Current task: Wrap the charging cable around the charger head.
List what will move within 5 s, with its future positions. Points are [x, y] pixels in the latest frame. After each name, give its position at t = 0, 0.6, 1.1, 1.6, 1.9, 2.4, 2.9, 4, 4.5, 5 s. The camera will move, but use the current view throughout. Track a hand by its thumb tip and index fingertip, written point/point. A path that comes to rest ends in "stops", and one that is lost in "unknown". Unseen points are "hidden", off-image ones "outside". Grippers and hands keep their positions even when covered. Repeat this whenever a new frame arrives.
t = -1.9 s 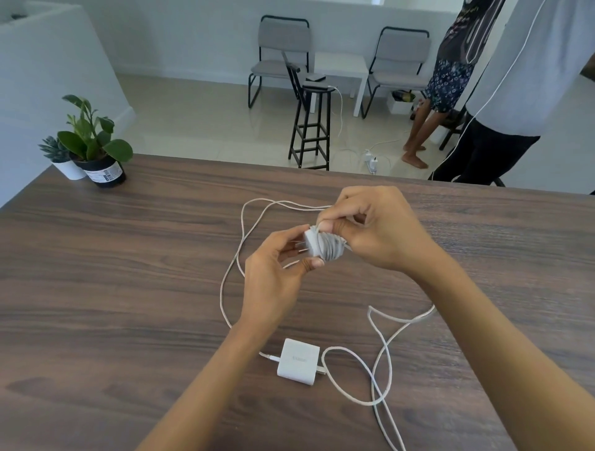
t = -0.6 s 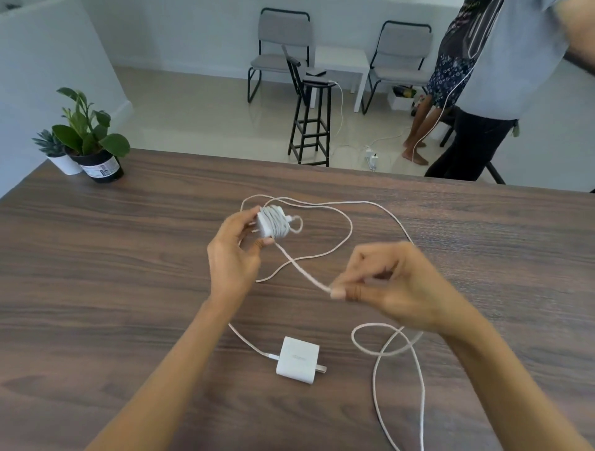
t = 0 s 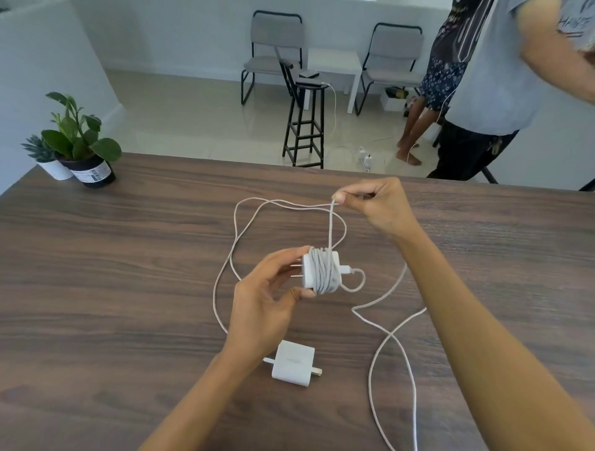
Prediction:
small white charger with cable: [321, 271] [274, 204] [308, 256] [312, 252] [276, 221] [309, 255] [318, 270] [294, 204] [297, 244] [326, 285]
left hand: [310, 292]/[307, 248] [273, 221]/[255, 193] [296, 273]/[296, 236] [307, 271]/[297, 233] [274, 236]/[261, 211] [285, 274]/[299, 235] [304, 286]/[309, 246] [286, 221]/[276, 191] [290, 257]/[285, 225] [313, 302]/[317, 260]
right hand: [336, 200]/[336, 191] [303, 283]/[300, 273] [325, 236]/[320, 241] [323, 250]/[318, 241] [302, 281]/[297, 274] [324, 253]/[320, 257] [326, 246]/[325, 245] [315, 264]/[313, 261] [327, 272]/[324, 277] [336, 243]/[337, 244]

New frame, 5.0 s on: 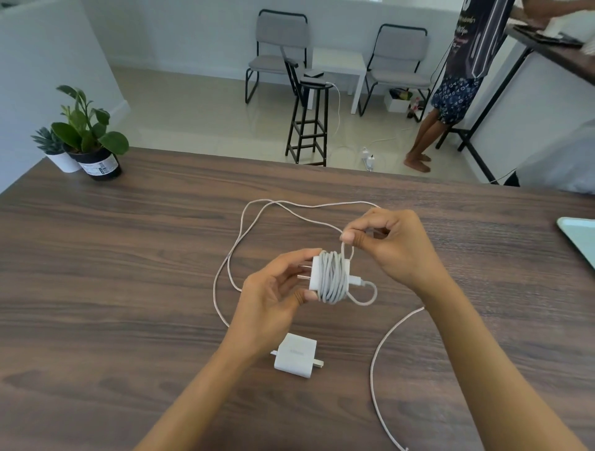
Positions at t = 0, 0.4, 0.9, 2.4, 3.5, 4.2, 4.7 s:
small white charger with cable: [330, 276] [311, 237] [293, 224] [302, 266] [303, 303] [305, 309] [309, 311]
left hand: [317, 293]/[321, 252] [307, 255]/[297, 221] [288, 240]/[278, 211] [293, 274]/[284, 248] [297, 288]/[300, 277] [292, 293]/[297, 293] [294, 296]/[300, 294]
right hand: [340, 236]/[341, 237] [316, 278]/[316, 277] [312, 301]/[298, 296] [326, 280]/[325, 276] [314, 289]/[311, 284] [308, 289]/[309, 288] [313, 290]/[313, 287]

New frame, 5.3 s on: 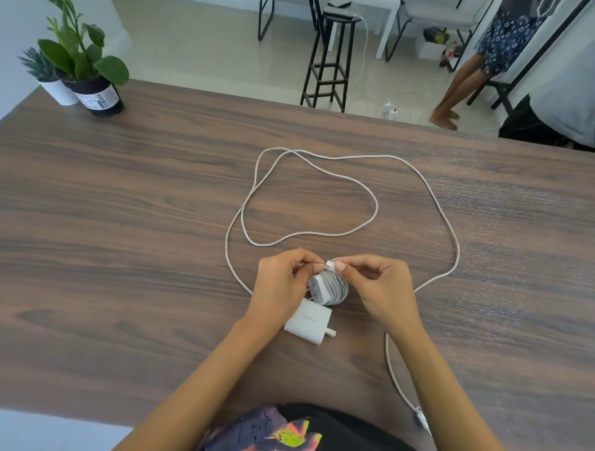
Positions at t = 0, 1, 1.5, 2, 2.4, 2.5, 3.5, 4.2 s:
left hand: [313, 267]/[322, 267] [304, 268]/[320, 269] [312, 273]/[322, 270] [319, 269]/[322, 269] [311, 261]/[316, 259] [310, 261]/[316, 259] [324, 282]/[319, 265] [320, 280]/[322, 264]
right hand: [336, 263]/[336, 262] [346, 273]/[334, 266] [345, 270]/[338, 261] [345, 273]/[340, 266] [341, 257]/[330, 257] [340, 256]/[328, 258] [337, 259]/[338, 259] [334, 264]/[333, 264]

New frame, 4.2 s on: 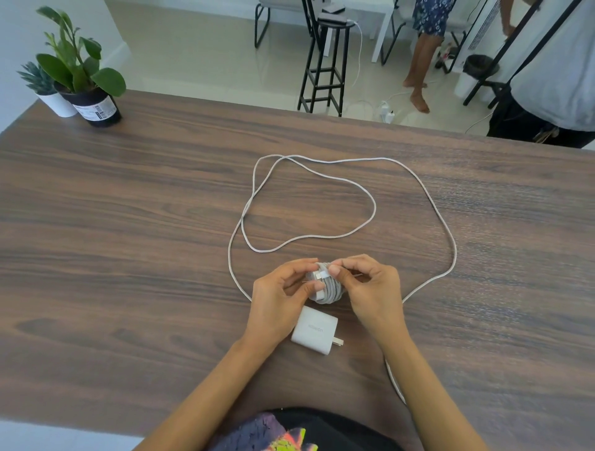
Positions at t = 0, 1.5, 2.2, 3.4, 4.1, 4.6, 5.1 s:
small white charger with cable: [324, 284] [317, 276] [319, 277] [324, 279] [320, 278] [318, 268] [318, 264]
left hand: [317, 283]/[318, 267] [303, 269]/[308, 264] [309, 262]/[310, 260] [316, 263]/[313, 263] [300, 261]/[304, 262] [297, 256]/[297, 258] [296, 254]/[295, 259]
right hand: [330, 267]/[329, 267] [327, 279]/[330, 250] [312, 299]/[320, 254] [316, 301]/[320, 254] [312, 303]/[320, 254] [318, 291]/[340, 250] [320, 285]/[331, 255]

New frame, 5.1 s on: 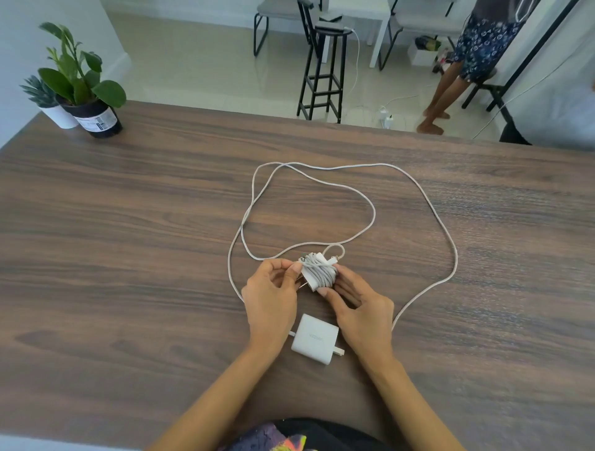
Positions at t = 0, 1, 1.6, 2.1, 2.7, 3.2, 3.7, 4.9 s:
small white charger with cable: [318, 272] [326, 274] [327, 272] [325, 268] [333, 268] stops
left hand: [296, 262]/[295, 267] [301, 267]/[301, 272] [306, 268]/[304, 274] [306, 273]/[307, 275] [317, 270]/[318, 274] [315, 268]/[315, 276] [291, 240]/[301, 246] [319, 272]/[313, 259]
right hand: [321, 293]/[331, 263] [323, 290]/[340, 263] [335, 282]/[344, 270] [333, 278]/[343, 248] [326, 285]/[336, 250] [332, 280]/[343, 249] stops

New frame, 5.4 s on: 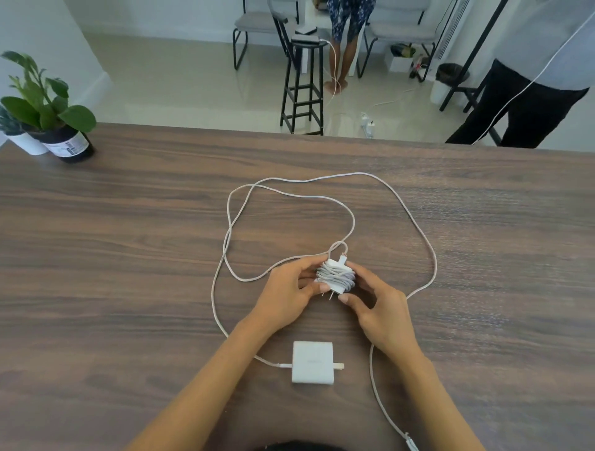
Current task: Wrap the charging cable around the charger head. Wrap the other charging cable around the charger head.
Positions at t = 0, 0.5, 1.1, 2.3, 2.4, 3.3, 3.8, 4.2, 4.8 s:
small white charger with cable: [336, 276] [392, 224] [393, 219] stops
square white charger with cable: [312, 362] [312, 362] [312, 362] [200, 359] [199, 360] [166, 355] [127, 334] [172, 301] [267, 253]
left hand: [325, 286]/[326, 255] [379, 236]/[376, 211] [372, 242]/[362, 214] [184, 365]/[158, 339] [189, 371]/[156, 343] [170, 373]/[138, 335] [141, 357]/[109, 324] [168, 344]/[150, 295] [266, 282]/[254, 238]
right hand: [341, 297]/[343, 260] [404, 241]/[403, 211] [401, 245]/[412, 205] [225, 373]/[206, 337] [224, 366]/[204, 330] [184, 299]/[178, 309] [219, 246]/[206, 245] [301, 234]/[297, 233] [310, 291]/[296, 287]

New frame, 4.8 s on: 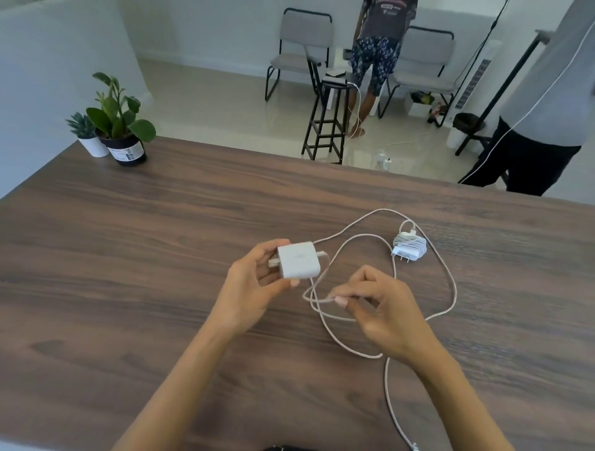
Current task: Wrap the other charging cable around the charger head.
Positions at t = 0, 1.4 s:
right hand: [336, 297]/[324, 291] [341, 255]/[335, 259]

